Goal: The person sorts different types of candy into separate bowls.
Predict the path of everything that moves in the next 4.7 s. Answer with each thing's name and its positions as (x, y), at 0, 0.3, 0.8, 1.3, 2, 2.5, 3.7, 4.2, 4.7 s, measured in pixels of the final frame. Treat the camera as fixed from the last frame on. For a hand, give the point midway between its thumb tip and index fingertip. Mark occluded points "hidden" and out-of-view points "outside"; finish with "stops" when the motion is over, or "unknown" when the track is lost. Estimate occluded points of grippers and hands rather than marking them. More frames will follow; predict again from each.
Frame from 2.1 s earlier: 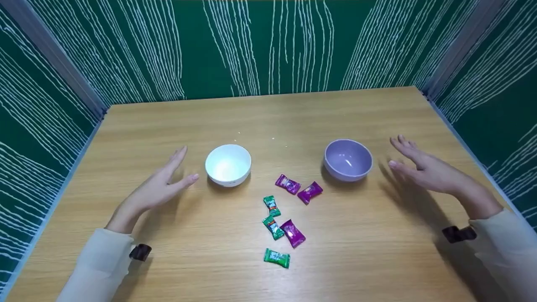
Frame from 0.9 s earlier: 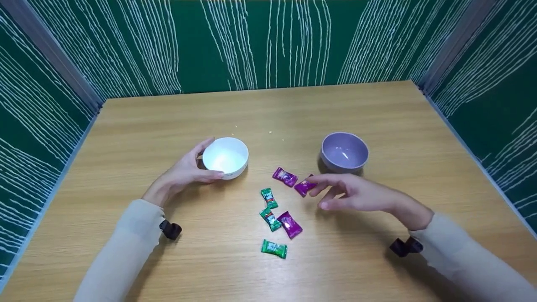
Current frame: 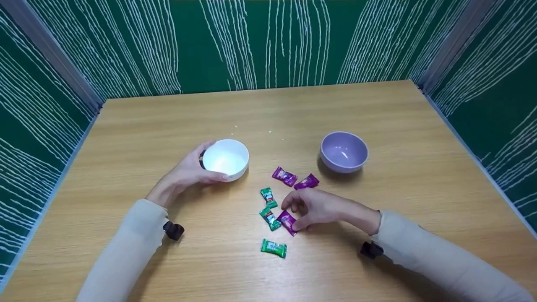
purple wrapped candy: (288, 222) (287, 222) (290, 224) (294, 215) (273, 192) (250, 171) (224, 169) stops
right hand: (297, 216) (296, 218) (299, 218) (300, 212) (278, 185) (255, 164) (246, 147) (252, 154) (279, 168)

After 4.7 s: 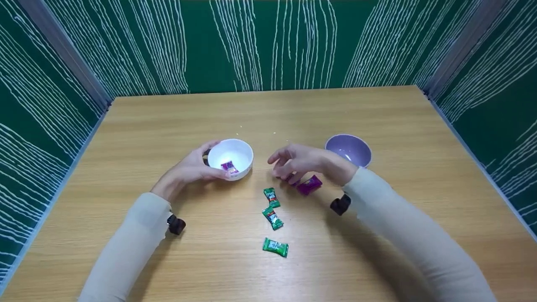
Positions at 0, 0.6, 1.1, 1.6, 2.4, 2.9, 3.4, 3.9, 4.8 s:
purple wrapped candy: (289, 178) (286, 176) (286, 177) (287, 176) (273, 169) (256, 164) (239, 157) (237, 164) (237, 164)
right hand: (282, 168) (293, 169) (290, 176) (292, 176) (277, 166) (262, 158) (249, 148) (255, 150) (326, 182)

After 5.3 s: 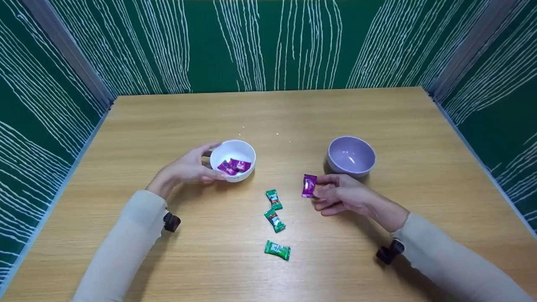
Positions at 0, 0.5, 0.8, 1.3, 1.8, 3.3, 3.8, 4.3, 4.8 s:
purple wrapped candy: (309, 186) (299, 182) (291, 183) (283, 184) (286, 180) (239, 155) (235, 165) stops
right hand: (326, 186) (311, 181) (305, 185) (291, 184) (291, 181) (250, 149) (251, 147) (254, 143) (270, 146)

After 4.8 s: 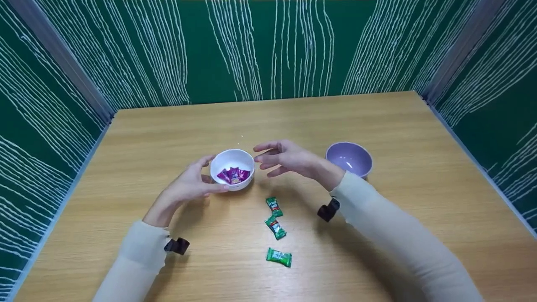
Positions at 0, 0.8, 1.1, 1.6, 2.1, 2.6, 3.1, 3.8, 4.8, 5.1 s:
green wrapped candy: (274, 207) (274, 207) (274, 207) (274, 207) (274, 206) (273, 205) (278, 200) (297, 199) (320, 168) (330, 160)
left hand: (233, 169) (259, 181) (273, 191) (284, 200) (291, 204) (290, 207) (296, 198) (313, 196) (333, 163) (343, 154)
right hand: (268, 154) (342, 137) (369, 134) (383, 151) (372, 154) stops

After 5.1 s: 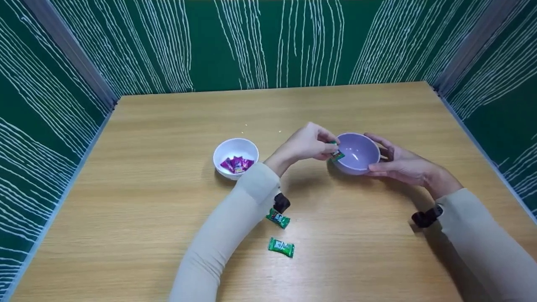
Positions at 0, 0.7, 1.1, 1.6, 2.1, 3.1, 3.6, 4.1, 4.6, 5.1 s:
green wrapped candy: (336, 151) (351, 160) stops
green wrapped candy: (278, 218) (278, 218) (278, 218) (278, 218) (278, 218) (278, 218) (283, 223) (286, 223) (295, 217) (309, 203)
left hand: (349, 146) (362, 142) (362, 145) (355, 153) (345, 172) (296, 216) (296, 223) (298, 224) (307, 219) (322, 203)

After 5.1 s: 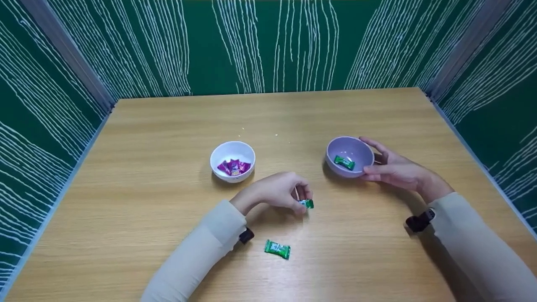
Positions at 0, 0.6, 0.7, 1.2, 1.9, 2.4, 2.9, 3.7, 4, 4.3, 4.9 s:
green wrapped candy: (305, 204) (330, 176) (334, 170) (343, 146) (341, 157) (343, 165) stops
left hand: (318, 205) (345, 174) (348, 169) (357, 143) (355, 145) (350, 147) (320, 169) (292, 230) (298, 246) (301, 251) (301, 252)

